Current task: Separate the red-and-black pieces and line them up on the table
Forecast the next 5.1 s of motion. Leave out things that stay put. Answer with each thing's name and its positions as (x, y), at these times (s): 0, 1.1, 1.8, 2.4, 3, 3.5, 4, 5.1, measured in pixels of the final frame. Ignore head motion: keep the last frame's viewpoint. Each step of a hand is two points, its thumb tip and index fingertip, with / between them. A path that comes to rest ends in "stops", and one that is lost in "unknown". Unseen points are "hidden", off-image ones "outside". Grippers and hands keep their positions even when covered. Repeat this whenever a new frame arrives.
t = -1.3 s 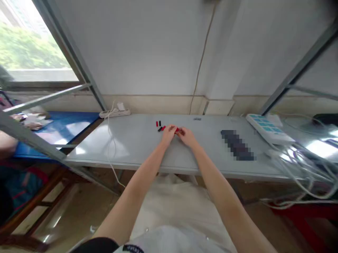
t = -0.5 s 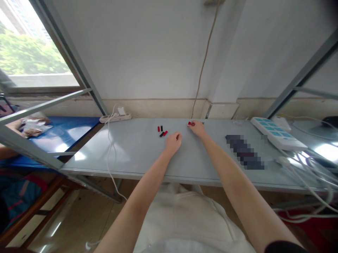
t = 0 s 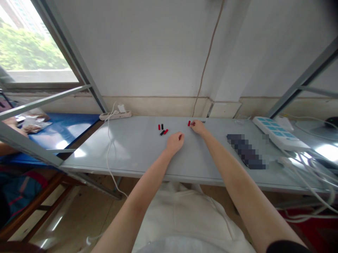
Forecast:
small red cylindrical piece: (166, 131) hidden (183, 131) (187, 131) (180, 128) (183, 133) (182, 132) (189, 130)
left hand: (183, 135)/(183, 139) (169, 136)/(169, 132) (181, 133)/(184, 131) (184, 131)/(185, 132) (176, 126)/(179, 130) (182, 129)/(182, 132) (181, 129)/(183, 131) (179, 133)/(180, 134)
right hand: (191, 126)/(191, 126) (184, 133)/(182, 134) (189, 127)/(188, 134) (193, 126)/(189, 135) (195, 126)/(191, 134) (184, 129)/(184, 132) (181, 133)/(181, 134) (188, 131)/(188, 132)

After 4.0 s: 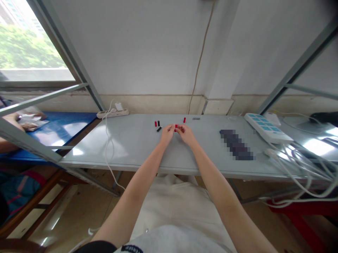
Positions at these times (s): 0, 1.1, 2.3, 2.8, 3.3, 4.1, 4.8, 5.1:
small red cylindrical piece: (176, 127) (183, 126) (184, 121) stops
small black cylindrical piece: (159, 129) (159, 129) (159, 129) (159, 129) (159, 129) (160, 128) (179, 126) (181, 127)
left hand: (175, 124)/(178, 127) (174, 128)/(175, 130) (177, 132)/(179, 134) (177, 132)/(179, 134) (177, 132)/(178, 134) (158, 131)/(156, 128) (177, 129)/(177, 127) (178, 128)/(178, 126)
right hand: (175, 129)/(176, 130) (183, 127)/(183, 128) (184, 123)/(185, 124) (189, 125)/(187, 125) (187, 124)/(188, 125) (183, 127)/(183, 129) (186, 122)/(185, 128) (185, 122)/(184, 130)

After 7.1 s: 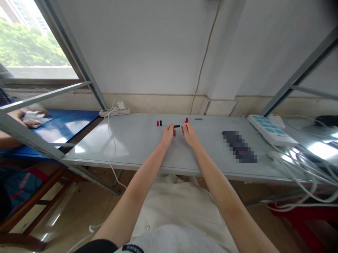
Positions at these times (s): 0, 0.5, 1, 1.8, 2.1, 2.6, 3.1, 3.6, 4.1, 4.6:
small black cylindrical piece: (177, 126) (180, 127) (178, 127) (175, 130) (177, 131) (190, 123) (186, 125) stops
left hand: (173, 122)/(175, 132) (177, 124)/(177, 129) (175, 123)/(175, 128) (176, 125)/(176, 125) (175, 125)/(175, 126) (177, 132)/(178, 131) stops
right hand: (183, 125)/(182, 129) (186, 123)/(184, 132) (186, 122)/(185, 128) (175, 132)/(176, 133) (175, 135)/(175, 134) (190, 127)/(190, 128) (187, 126)/(187, 127) (186, 126)/(187, 127) (186, 126)/(187, 127) (190, 127)/(190, 128)

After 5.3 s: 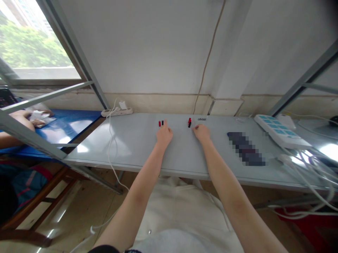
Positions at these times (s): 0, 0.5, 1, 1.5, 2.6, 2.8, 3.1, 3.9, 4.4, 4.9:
small black cylindrical piece: (163, 122) (170, 124) (179, 125) (182, 127) (180, 127) (180, 125) (178, 125) (176, 125) (184, 128) (189, 126)
left hand: (169, 129)/(166, 121) (167, 128)/(163, 119) (175, 126)/(176, 124) (180, 127)/(181, 125) (178, 126)/(178, 124) (179, 126)/(179, 125) (179, 127)/(179, 127) (177, 125)/(177, 126) (186, 131)/(186, 130) (192, 127)/(191, 127)
right hand: (193, 128)/(195, 128) (185, 130)/(186, 132) (186, 126)/(185, 130) (187, 124)/(186, 131) (183, 130)/(181, 128) (184, 129)/(182, 127) (183, 130)/(181, 127) (188, 134)/(187, 133) (196, 132)/(195, 131) (194, 129)/(195, 130)

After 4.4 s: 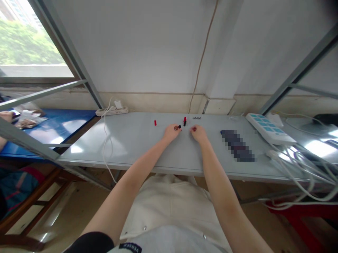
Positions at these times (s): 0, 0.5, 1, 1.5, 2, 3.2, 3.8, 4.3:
small red cylindrical piece: (155, 122) (155, 122) (155, 122) (155, 122) (155, 122) (175, 127) stops
left hand: (181, 129)/(181, 129) (187, 126)/(186, 126) (187, 128)/(185, 128) (173, 124)/(174, 118) (159, 124)/(148, 120) (175, 127)/(175, 127) (172, 124)/(172, 126) (176, 126)/(175, 127)
right hand: (191, 130)/(190, 130) (189, 128)/(189, 128) (188, 128)/(189, 129) (190, 128)/(191, 128) (189, 124)/(189, 126) (178, 126)/(179, 132) (178, 128)/(178, 125) (188, 132)/(187, 130)

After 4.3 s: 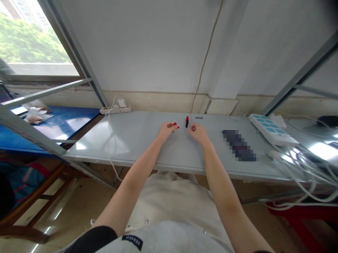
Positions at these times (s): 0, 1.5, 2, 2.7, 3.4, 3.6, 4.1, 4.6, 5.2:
small red cylindrical piece: (176, 126) (185, 129) (183, 122) (181, 123) (181, 124) (181, 124) (178, 122) (155, 122) (157, 122)
left hand: (179, 125)/(178, 126) (186, 130)/(186, 129) (186, 123)/(184, 123) (184, 123)/(184, 123) (185, 124)/(184, 124) (186, 124)/(185, 124) (181, 124)/(180, 125) (157, 124)/(156, 124) (158, 125)/(156, 126)

